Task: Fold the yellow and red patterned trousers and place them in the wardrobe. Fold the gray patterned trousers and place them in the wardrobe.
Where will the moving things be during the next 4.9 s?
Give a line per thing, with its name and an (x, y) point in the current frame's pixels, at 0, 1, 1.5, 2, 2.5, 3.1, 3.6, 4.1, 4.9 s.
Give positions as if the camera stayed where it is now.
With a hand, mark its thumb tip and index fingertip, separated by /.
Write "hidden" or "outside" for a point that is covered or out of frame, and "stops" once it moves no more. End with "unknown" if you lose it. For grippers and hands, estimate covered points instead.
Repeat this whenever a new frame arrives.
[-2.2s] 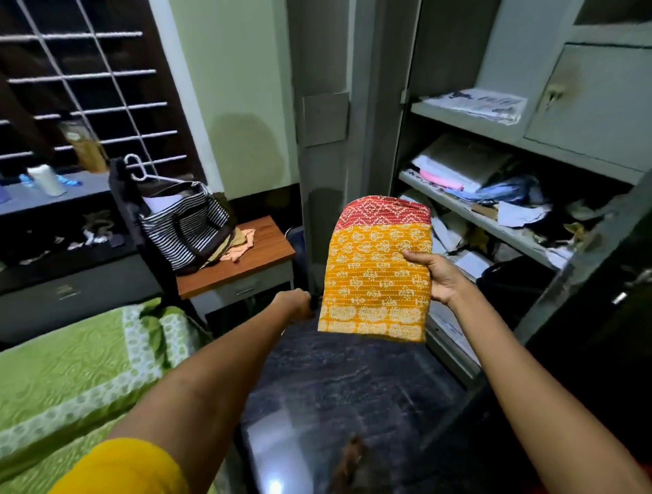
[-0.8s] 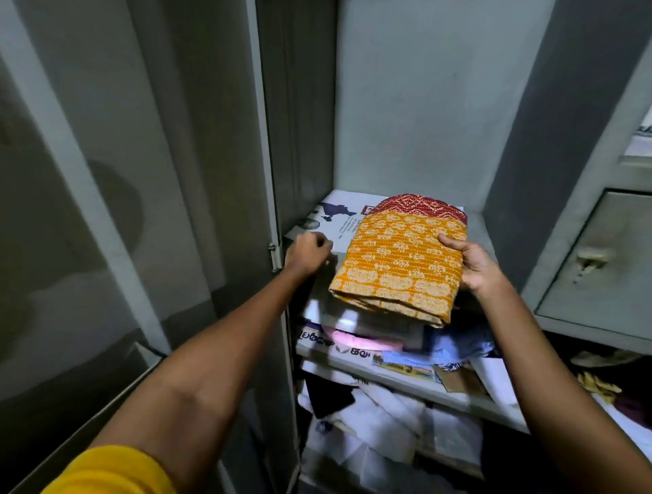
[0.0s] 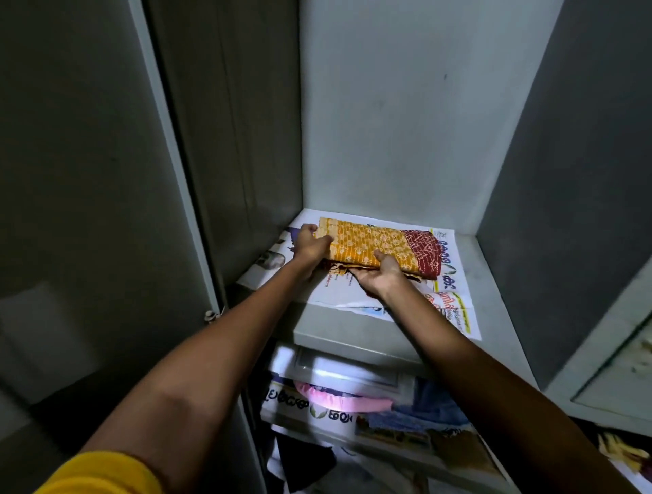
left hand: (332, 237)/(320, 230) (366, 248)/(338, 229) (382, 313)/(366, 304) outside unknown
right hand: (370, 250)/(364, 256) (381, 248)/(409, 235) (391, 299)/(394, 297) outside unknown

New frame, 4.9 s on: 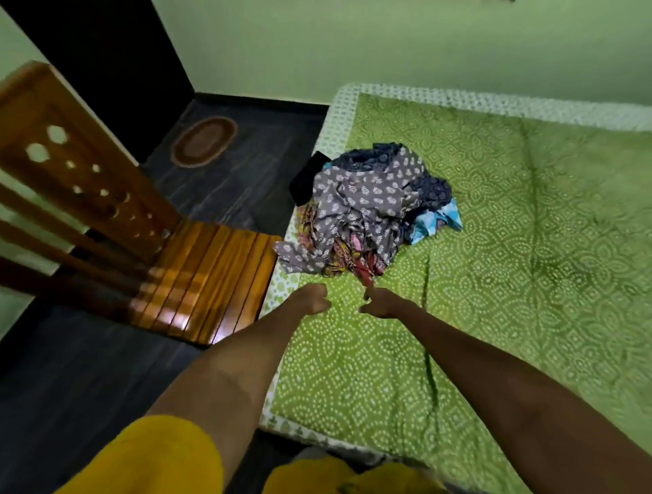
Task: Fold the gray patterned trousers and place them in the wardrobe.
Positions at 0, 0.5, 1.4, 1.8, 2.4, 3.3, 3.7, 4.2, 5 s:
gray patterned trousers: (357, 206) (359, 209) (369, 250) (360, 282) (388, 265) (394, 288) (381, 280) (387, 295) (406, 259)
left hand: (328, 303)/(319, 298) (318, 277)/(311, 281) (353, 303)/(361, 313) (347, 265)/(356, 267) (343, 244)/(313, 241) (360, 204)/(367, 213) (382, 215)/(361, 204) (354, 196)/(352, 190) (308, 180)/(315, 181)
right hand: (361, 308)/(370, 298) (320, 248)/(321, 252) (394, 269)/(368, 270) (386, 247)/(367, 250) (474, 210)/(434, 206) (489, 242)/(487, 240) (439, 273)/(436, 256) (450, 270)/(467, 289) (540, 200)/(522, 197)

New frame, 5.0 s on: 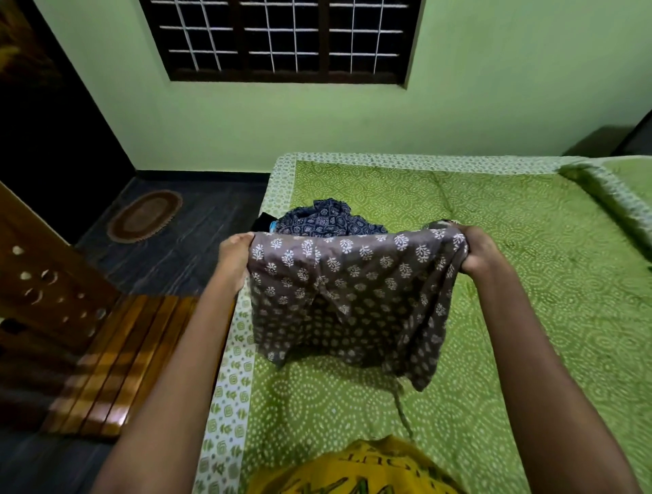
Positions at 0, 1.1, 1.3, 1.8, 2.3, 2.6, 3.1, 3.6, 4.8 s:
gray patterned trousers: (351, 295) (395, 351) (378, 385) (370, 375) (368, 360) (370, 361) (375, 362) (372, 341) (336, 287)
left hand: (251, 235)/(258, 235) (346, 268)/(373, 290) (367, 309)/(378, 311) (343, 348)/(347, 352) (361, 348)/(354, 345) (355, 353)/(353, 356) (354, 320)/(340, 343) (335, 282)/(356, 301) (227, 211)/(279, 229)
right hand: (448, 228)/(434, 228) (417, 267)/(388, 287) (381, 302)/(386, 303) (398, 349)/(399, 347) (385, 356)/(377, 368) (387, 366)/(386, 362) (415, 324)/(404, 334) (410, 294)/(383, 299) (411, 217)/(401, 217)

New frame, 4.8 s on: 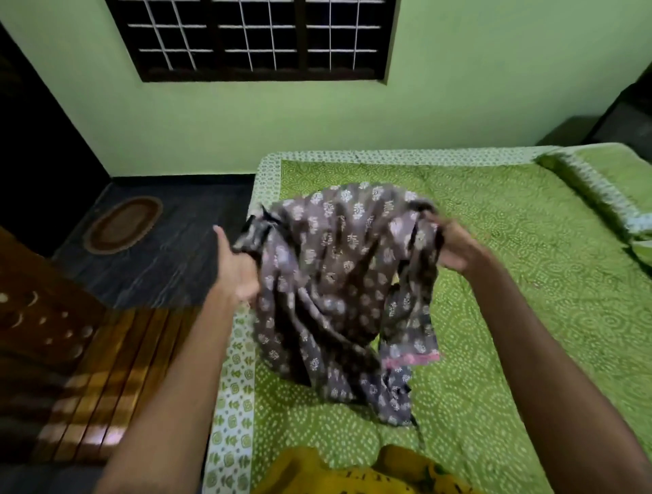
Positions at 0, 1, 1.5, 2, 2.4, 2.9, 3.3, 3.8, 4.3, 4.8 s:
gray patterned trousers: (344, 290) (361, 334) (383, 331) (381, 313) (374, 325) (372, 287) (410, 268) (412, 276) (400, 289) (400, 278)
left hand: (226, 219)/(279, 234) (343, 261)/(352, 284) (329, 243)/(339, 256) (321, 274)/(319, 277) (287, 247)/(293, 252) (271, 192)/(284, 202) (304, 164)/(314, 167) (322, 185)/(329, 189) (303, 195)/(303, 194) (297, 183)/(307, 180)
right hand: (414, 215)/(404, 216) (399, 269)/(385, 277) (429, 253)/(404, 273) (473, 246)/(446, 241) (457, 272)/(456, 275) (471, 239)/(456, 243) (529, 198)/(517, 203) (541, 232)/(510, 227) (512, 245)/(504, 246) (527, 224)/(528, 213)

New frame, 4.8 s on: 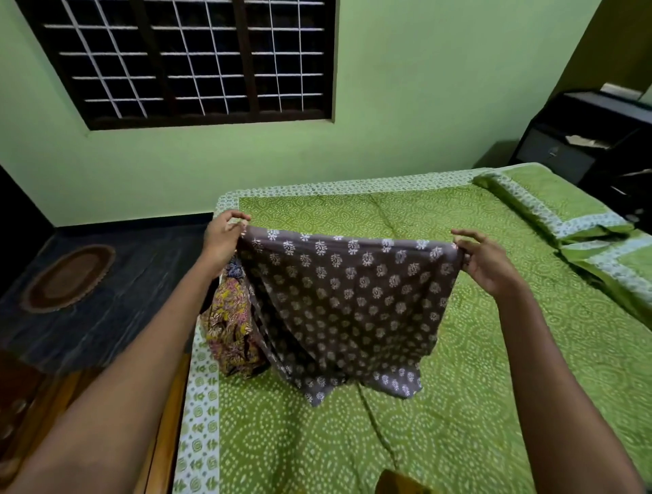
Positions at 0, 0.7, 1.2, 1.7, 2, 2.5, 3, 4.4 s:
gray patterned trousers: (346, 306) (350, 293) (352, 278) (316, 294) (324, 318) (333, 320) (315, 290) (373, 302)
left hand: (242, 223)/(251, 220) (260, 225)/(266, 204) (256, 211)/(256, 193) (236, 211)/(241, 204) (316, 238)/(324, 237) (328, 229)/(334, 224) (314, 217)/(320, 204) (343, 217)/(346, 211)
right hand: (454, 243)/(452, 234) (447, 241)/(438, 215) (454, 233)/(450, 200) (399, 253)/(385, 254) (339, 235)/(336, 242) (345, 254)/(349, 258) (307, 292)/(329, 272) (448, 229)/(451, 249)

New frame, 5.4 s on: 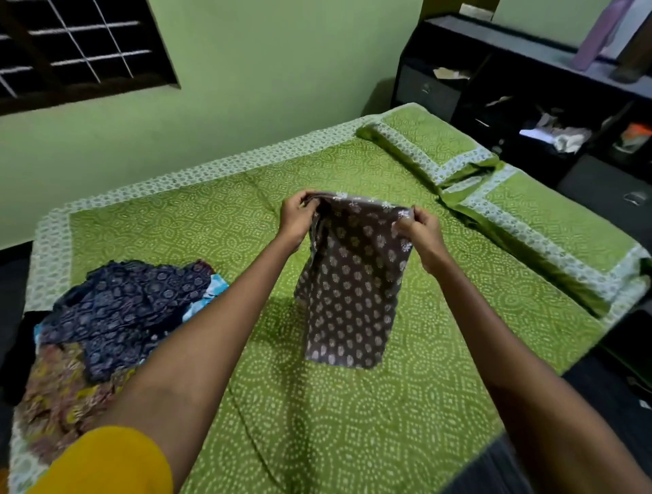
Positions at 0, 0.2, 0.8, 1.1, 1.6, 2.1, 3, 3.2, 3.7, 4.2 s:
gray patterned trousers: (351, 280) (370, 230) (340, 331) (327, 382) (335, 368) (332, 370) (318, 387) (319, 387) stops
left hand: (315, 201)/(321, 194) (331, 169)/(337, 163) (283, 371)/(289, 366) (269, 468)/(256, 487) (318, 448)/(310, 416) (320, 449)/(311, 410) (276, 405)/(278, 410) (288, 412)/(292, 411) (290, 402)/(286, 398) (278, 400)/(281, 397)
right hand: (394, 226)/(402, 223) (410, 199)/(423, 194) (363, 401)/(363, 400) outside (324, 424)/(332, 398) (362, 343)/(384, 338) (308, 411)/(300, 414) (289, 405)/(294, 408) (316, 412)/(322, 409) (309, 419)/(308, 409)

